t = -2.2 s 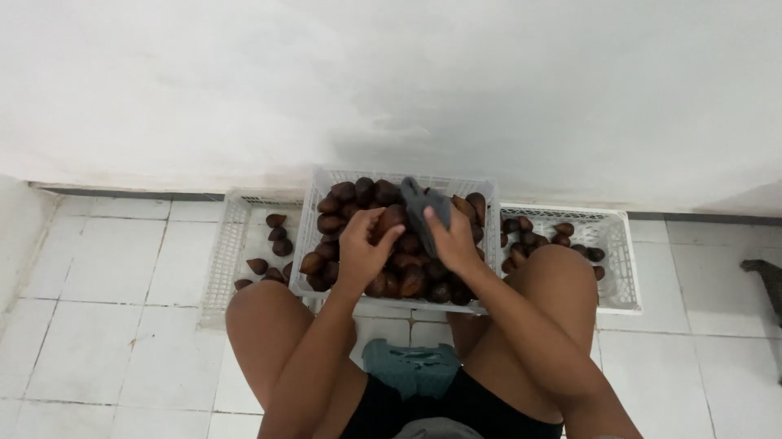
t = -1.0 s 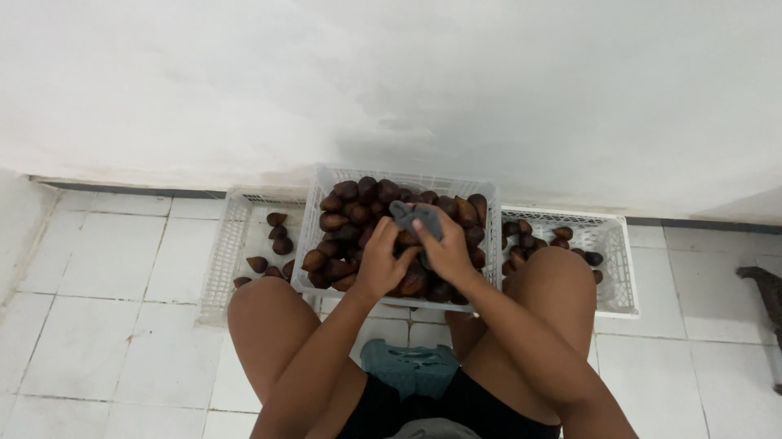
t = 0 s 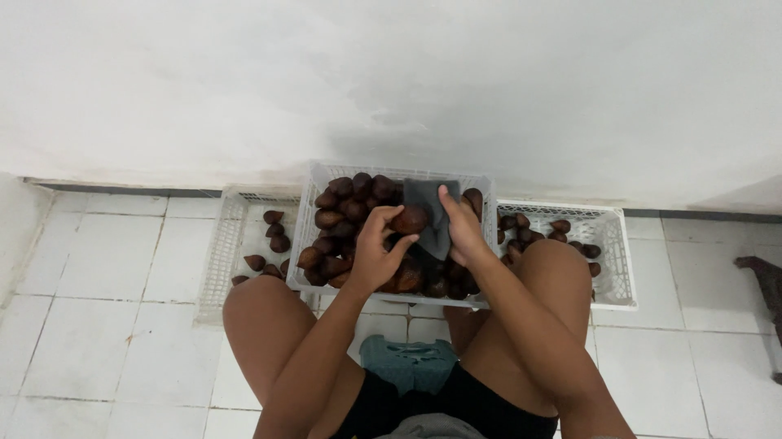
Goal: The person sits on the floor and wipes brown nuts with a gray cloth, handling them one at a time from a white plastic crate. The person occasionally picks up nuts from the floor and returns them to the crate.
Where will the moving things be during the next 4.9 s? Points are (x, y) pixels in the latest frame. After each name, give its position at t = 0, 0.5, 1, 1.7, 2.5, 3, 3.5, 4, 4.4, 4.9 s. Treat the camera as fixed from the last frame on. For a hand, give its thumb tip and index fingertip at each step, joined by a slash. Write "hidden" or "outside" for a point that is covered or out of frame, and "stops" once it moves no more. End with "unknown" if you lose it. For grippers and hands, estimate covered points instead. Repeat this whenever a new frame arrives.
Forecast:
gray cloth: (430, 213) (443, 209) (433, 216) (442, 215) (442, 212) (411, 215) (436, 208) (431, 230) (431, 231) (429, 219)
brown teardrop-shaped nut: (409, 219) (408, 216) (399, 212) (403, 211) (405, 212) (394, 228) (398, 216) (402, 238) (384, 224) (393, 217)
left hand: (413, 232)/(404, 208) (411, 233)/(401, 205) (403, 227)/(393, 195) (393, 221)/(386, 201) (398, 220)/(394, 202) (403, 228)/(398, 218) (392, 215)/(390, 196) (413, 242)/(404, 217) (379, 226)/(379, 209) (392, 226)/(382, 214)
right hand: (442, 183)/(429, 193) (457, 186)/(438, 196) (446, 192)/(430, 205) (455, 191)/(439, 207) (451, 201)/(441, 206) (411, 221)/(407, 190) (440, 208)/(438, 195) (432, 235)/(430, 209) (447, 209)/(435, 213) (442, 207)/(429, 211)

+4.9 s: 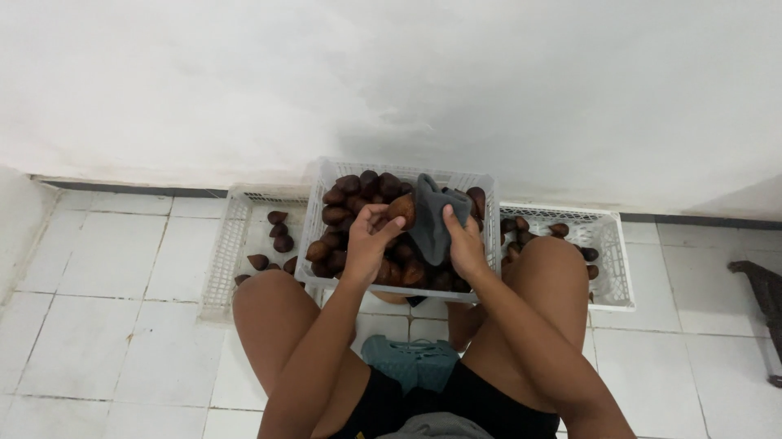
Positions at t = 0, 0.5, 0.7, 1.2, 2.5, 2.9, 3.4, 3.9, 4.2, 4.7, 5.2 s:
gray cloth: (435, 215) (427, 221) (437, 209) (431, 209) (443, 215) (443, 219) (422, 229) (444, 229) (415, 244) (440, 234) (445, 231)
brown teardrop-shaped nut: (401, 211) (400, 215) (402, 212) (403, 212) (410, 213) (404, 216) (400, 235) (405, 226) (400, 225) (404, 226) (410, 227)
left hand: (401, 219)/(390, 209) (405, 217)/(402, 204) (400, 214)/(401, 201) (400, 215)/(401, 200) (417, 220)/(405, 203) (410, 217)/(399, 205) (414, 236)/(412, 217) (399, 228)/(400, 214) (402, 230)/(401, 214) (410, 230)/(402, 211) (403, 230)/(404, 213)
right hand: (448, 203)/(436, 207) (420, 220)/(423, 205) (442, 202)/(443, 187) (434, 208)/(429, 183) (444, 216)/(448, 182) (456, 207)/(449, 201) (419, 236)/(416, 207) (456, 225)/(445, 227) (414, 253)/(411, 223) (440, 240)/(438, 218) (459, 225)/(453, 225)

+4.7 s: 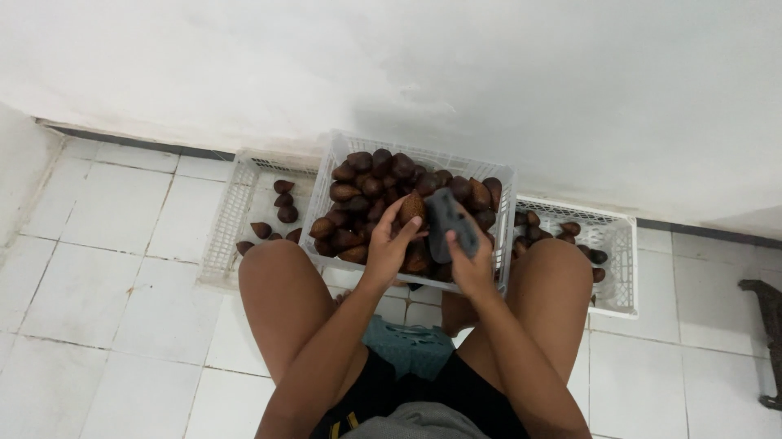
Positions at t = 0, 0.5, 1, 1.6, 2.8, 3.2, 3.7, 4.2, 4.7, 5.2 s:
right hand: (449, 229)/(449, 207) (470, 216)/(463, 215) (462, 224)/(461, 218) (439, 221)/(437, 217) (428, 241)/(438, 209) (453, 221)/(449, 216) (434, 230)/(438, 201) (457, 210)/(448, 214) (434, 224)/(439, 198) (425, 233)/(432, 203)

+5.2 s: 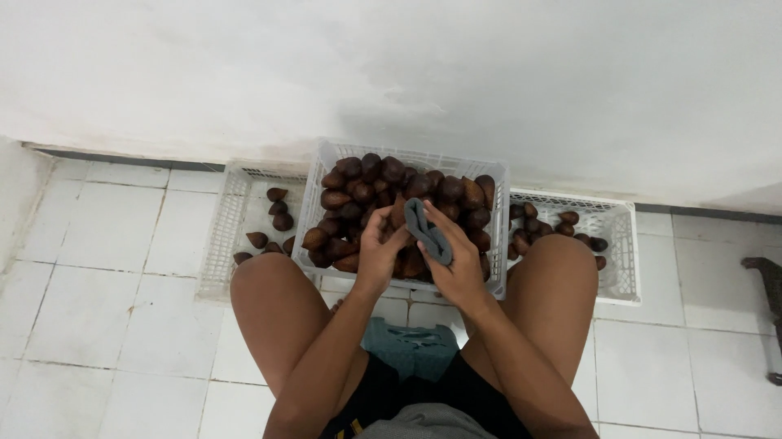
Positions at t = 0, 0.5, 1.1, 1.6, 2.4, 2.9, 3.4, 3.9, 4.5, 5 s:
gray cloth: (426, 230) (450, 223) (445, 226) (429, 230) (440, 228) (424, 227) (424, 228) (438, 227) stops
right hand: (417, 239)/(422, 208) (459, 223)/(461, 200) (457, 221)/(452, 205) (422, 237)/(428, 203) (448, 223)/(444, 206) (416, 234)/(422, 200) (419, 235)/(424, 203) (436, 232)/(444, 199) (456, 218)/(459, 197) (451, 224)/(453, 198)

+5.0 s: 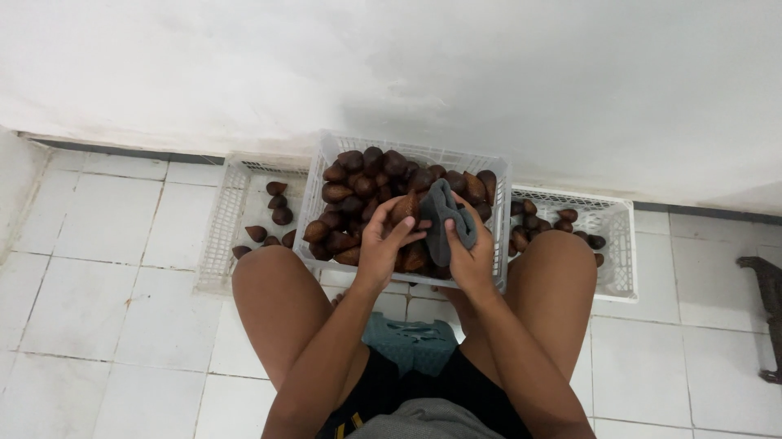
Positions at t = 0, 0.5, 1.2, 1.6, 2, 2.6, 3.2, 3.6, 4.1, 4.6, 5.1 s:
gray cloth: (445, 218) (445, 217) (446, 220) (421, 237) (443, 223) (465, 229) (457, 235) (482, 222) (443, 245) (444, 248) (396, 250)
brown teardrop-shaped nut: (406, 211) (420, 217) (395, 216) (396, 218) (417, 222) (444, 254) (442, 257) (431, 241) (436, 247) (436, 252) (382, 255)
left hand: (411, 217)/(409, 198) (412, 217)/(422, 198) (406, 216)/(408, 201) (395, 220)/(398, 214) (417, 223)/(420, 207) (454, 265)/(433, 233) (456, 269)/(432, 223) (434, 244)/(440, 218) (437, 259)/(430, 243) (430, 262)/(419, 250) (390, 257)/(375, 250)
right hand: (452, 218)/(454, 192) (441, 214)/(445, 192) (454, 217)/(454, 193) (417, 242)/(418, 214) (447, 216)/(439, 213) (496, 209)/(469, 232) (486, 218)/(461, 240) (534, 197)/(503, 195) (468, 207)/(445, 224) (481, 204)/(440, 214) (397, 253)/(387, 228)

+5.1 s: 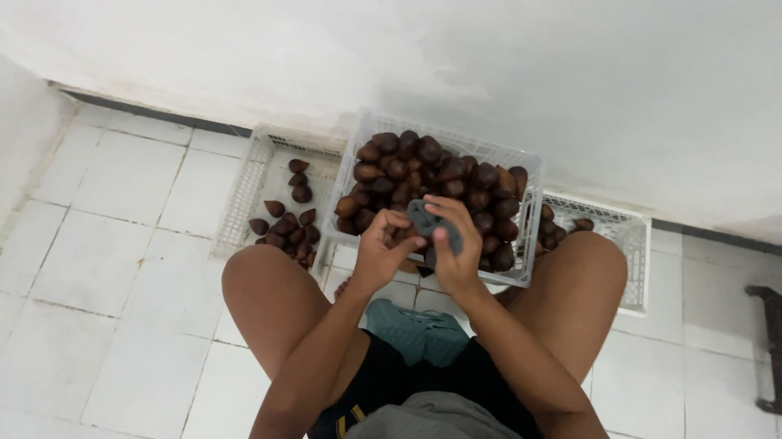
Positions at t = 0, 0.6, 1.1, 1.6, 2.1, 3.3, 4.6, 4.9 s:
gray cloth: (434, 228) (335, 261) (283, 266) (300, 256) (287, 242) (528, 174) (532, 164) (495, 165)
brown teardrop-shaped nut: (412, 235) (315, 246) (277, 247) (304, 238) hidden (278, 198) stops
dark brown nut: hidden hidden hidden hidden hidden hidden (426, 180) (442, 176)
left hand: (420, 238)/(405, 230) (306, 254)/(293, 229) (177, 198)/(170, 222) (213, 181)/(202, 179) (220, 174)/(216, 187) (364, 164)/(365, 156) (423, 183)/(432, 167) (436, 174)/(443, 159)
right hand: (437, 229)/(426, 206) (313, 230)/(312, 217) (275, 235)/(282, 250) (301, 227)/(304, 241) (282, 218)/(286, 227) (543, 152)/(542, 154) (571, 141)/(558, 148) (521, 152)/(522, 153)

